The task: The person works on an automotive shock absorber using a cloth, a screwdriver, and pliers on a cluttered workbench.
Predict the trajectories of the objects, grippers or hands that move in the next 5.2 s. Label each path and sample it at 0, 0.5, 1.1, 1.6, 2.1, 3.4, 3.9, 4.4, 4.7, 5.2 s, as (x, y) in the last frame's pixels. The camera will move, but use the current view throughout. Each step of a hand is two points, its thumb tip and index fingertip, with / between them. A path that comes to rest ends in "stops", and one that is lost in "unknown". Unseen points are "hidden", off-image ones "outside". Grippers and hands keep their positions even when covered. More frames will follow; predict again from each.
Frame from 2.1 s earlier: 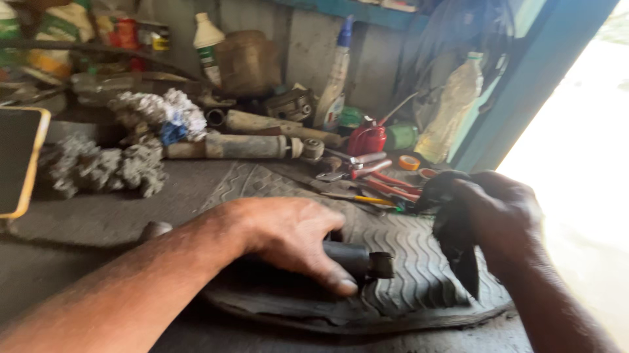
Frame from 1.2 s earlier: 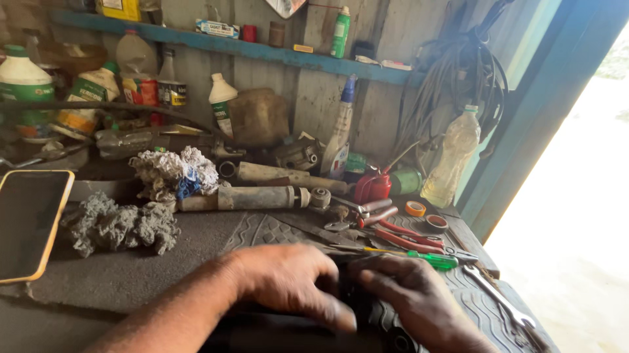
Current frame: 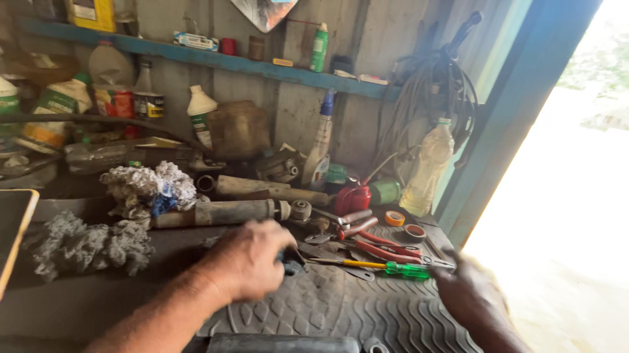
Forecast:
black shock absorber: (275, 344) (275, 344) (275, 344) (298, 324) (316, 307) (369, 250) (453, 225) (321, 310) (313, 325) (313, 325)
dark cloth: (287, 260) (260, 253) (281, 265) (281, 265) (281, 265) (283, 278) (218, 168) (239, 197) (207, 219) (207, 219)
green and yellow screwdriver: (381, 267) (381, 267) (342, 303) (362, 286) stops
silver wrench: (447, 293) (447, 293) (447, 293) (447, 293) (447, 293) (447, 293) (447, 293) (447, 293) (439, 304) (434, 311)
left hand: (273, 261)/(290, 245) (237, 263)/(249, 260) (337, 305)/(349, 282) (212, 219)/(202, 208) (177, 228)/(180, 219) (271, 252)/(266, 240) (208, 176)/(204, 176) (239, 179)/(232, 164) (307, 266)/(302, 245) (306, 287)/(304, 266)
right hand: (430, 265)/(440, 253) (455, 274)/(454, 265) (363, 280)/(360, 271) (358, 304)/(352, 294) (382, 301)/(374, 290) (394, 261)/(399, 268) (472, 230)/(445, 249) (354, 322)/(359, 299) (406, 267)/(409, 265) (420, 291)/(414, 289)

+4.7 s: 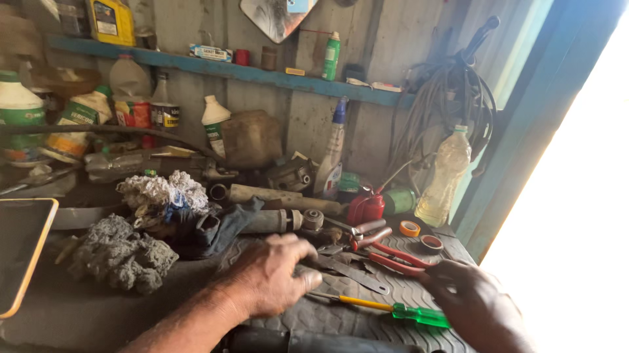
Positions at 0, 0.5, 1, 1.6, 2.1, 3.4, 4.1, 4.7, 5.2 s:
dark cloth: (214, 228) (214, 228) (214, 228) (204, 204) (170, 223) hidden (220, 244) stops
red-handled pliers: (401, 261) (401, 261) (401, 261) (428, 264) (413, 267) (407, 260) (409, 225) (436, 252) (436, 252)
silver wrench: (456, 316) (453, 325) (542, 329) stops
beige shock absorber: (265, 222) (265, 222) (265, 222) (265, 222) (267, 224) (288, 245) stops
reddish-brown sandpaper piece: hidden hidden hidden (273, 201) (273, 201) (273, 201) (331, 237) (412, 287) (405, 287)
white and blue cotton waste: (163, 195) (163, 195) (163, 195) (163, 195) (161, 192) (191, 216) stops
left hand: (318, 275)/(312, 253) (317, 296)/(315, 275) (299, 282)/(293, 273) (249, 239)/(240, 204) (269, 246)/(237, 216) (244, 209)/(234, 189) (270, 164)/(264, 161) (401, 266)/(389, 274) (391, 272)/(392, 263)
right hand: (421, 277)/(424, 275) (436, 302)/(430, 299) (484, 283)/(483, 275) (437, 291)/(443, 286) (430, 292)/(435, 285) (425, 285)/(433, 278) (416, 250)/(421, 241) (432, 270)/(428, 253) (412, 284)/(403, 280)

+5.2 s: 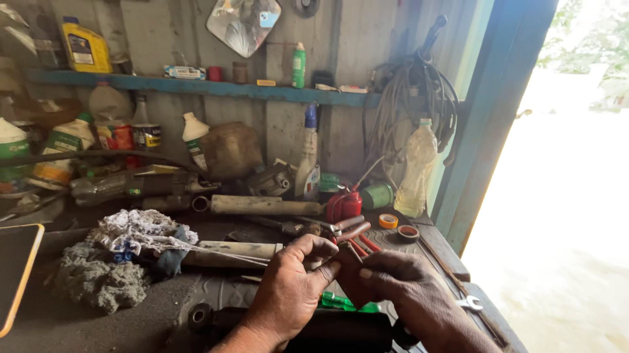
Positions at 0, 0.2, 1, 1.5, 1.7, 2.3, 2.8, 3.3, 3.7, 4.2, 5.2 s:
reddish-brown sandpaper piece: (352, 277) (345, 270) (343, 265) (346, 274) (342, 279) (336, 265) (351, 284) (346, 287) (356, 285) (355, 294) (344, 281)
left hand: (340, 264)/(341, 256) (338, 264)/(338, 260) (346, 272)/(346, 244) (343, 273)/(346, 267) (336, 274)/(343, 267) (349, 272)/(333, 255) (348, 276)/(352, 256) (346, 268)/(340, 265) (350, 272)/(349, 271) (353, 276)/(357, 265) (361, 290)/(345, 281)
right hand: (363, 274)/(358, 271) (357, 279)/(348, 274) (343, 282)/(343, 261) (347, 277)/(340, 253) (350, 277)/(344, 258) (351, 273)/(343, 266) (358, 262)/(349, 267) (344, 280)/(333, 260) (359, 266)/(353, 268) (370, 255)/(358, 250) (356, 283)/(353, 279)

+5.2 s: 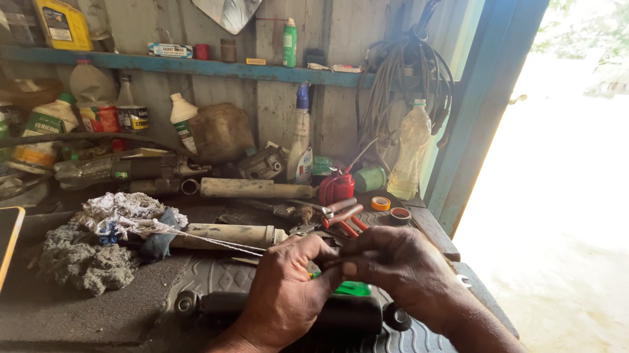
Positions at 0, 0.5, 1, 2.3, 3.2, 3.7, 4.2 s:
reddish-brown sandpaper piece: (336, 263) (340, 259) (334, 260) (330, 273) (327, 270) (330, 280) (329, 275)
left hand: (353, 272)/(338, 263) (354, 278)/(349, 251) (339, 263)/(335, 253) (339, 284)/(327, 266) (333, 289)/(327, 275) (323, 278)/(319, 280) (322, 283)/(317, 284)
right hand: (348, 265)/(345, 261) (353, 265)/(356, 258) (351, 253)/(345, 247) (340, 279)/(341, 272) (338, 287)/(326, 270) (340, 281)/(337, 281) (339, 287)/(338, 276)

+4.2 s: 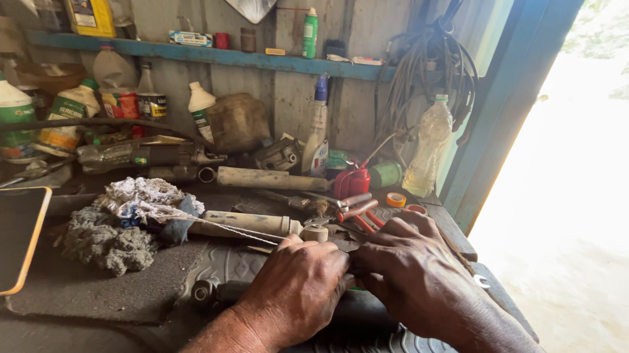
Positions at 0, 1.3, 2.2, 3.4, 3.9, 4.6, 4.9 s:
black shock absorber: (346, 308) (346, 308) (289, 312) (290, 291) (287, 303) (281, 301) (280, 305)
reddish-brown sandpaper piece: (349, 271) (350, 265) (373, 265) (404, 292) (408, 297) (405, 286) (397, 289)
left hand: (342, 279)/(337, 280) (353, 280)/(340, 263) (382, 296)/(363, 281) (373, 326)/(355, 299) (370, 334)/(352, 304) (368, 319)/(348, 279) (353, 316)/(327, 282)
right hand: (359, 284)/(358, 272) (359, 278)/(355, 270) (389, 249)/(385, 235) (401, 290)/(413, 283) (412, 297)/(417, 296) (403, 292)/(419, 286) (398, 298)/(406, 288)

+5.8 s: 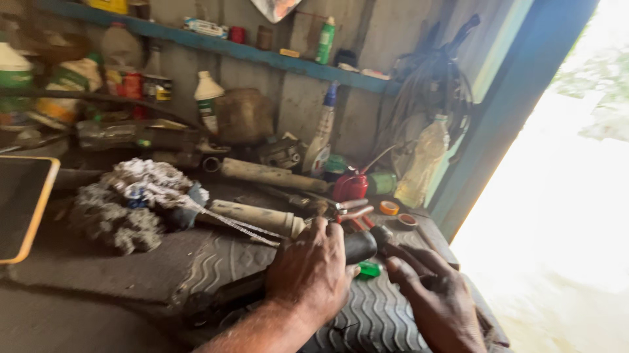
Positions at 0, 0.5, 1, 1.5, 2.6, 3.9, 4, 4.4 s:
black shock absorber: (290, 273) (289, 271) (281, 261) stops
reddish-brown sandpaper piece: (391, 251) (397, 259) (374, 239) (380, 238) (384, 243) (376, 238) (384, 239) (383, 237)
left hand: (355, 270)/(333, 231) (354, 275)/(340, 227) (338, 260)/(325, 213) (345, 264)/(332, 217) (349, 262)/(331, 225) (343, 259)/(330, 219) (346, 260)/(333, 217) (345, 258)/(332, 223)
right hand: (389, 261)/(387, 249) (396, 264)/(395, 265) (382, 257)/(381, 260) (382, 244)/(393, 256) (381, 243)/(392, 256) (380, 237)/(375, 243) (390, 232)/(378, 239) (394, 230)/(381, 234)

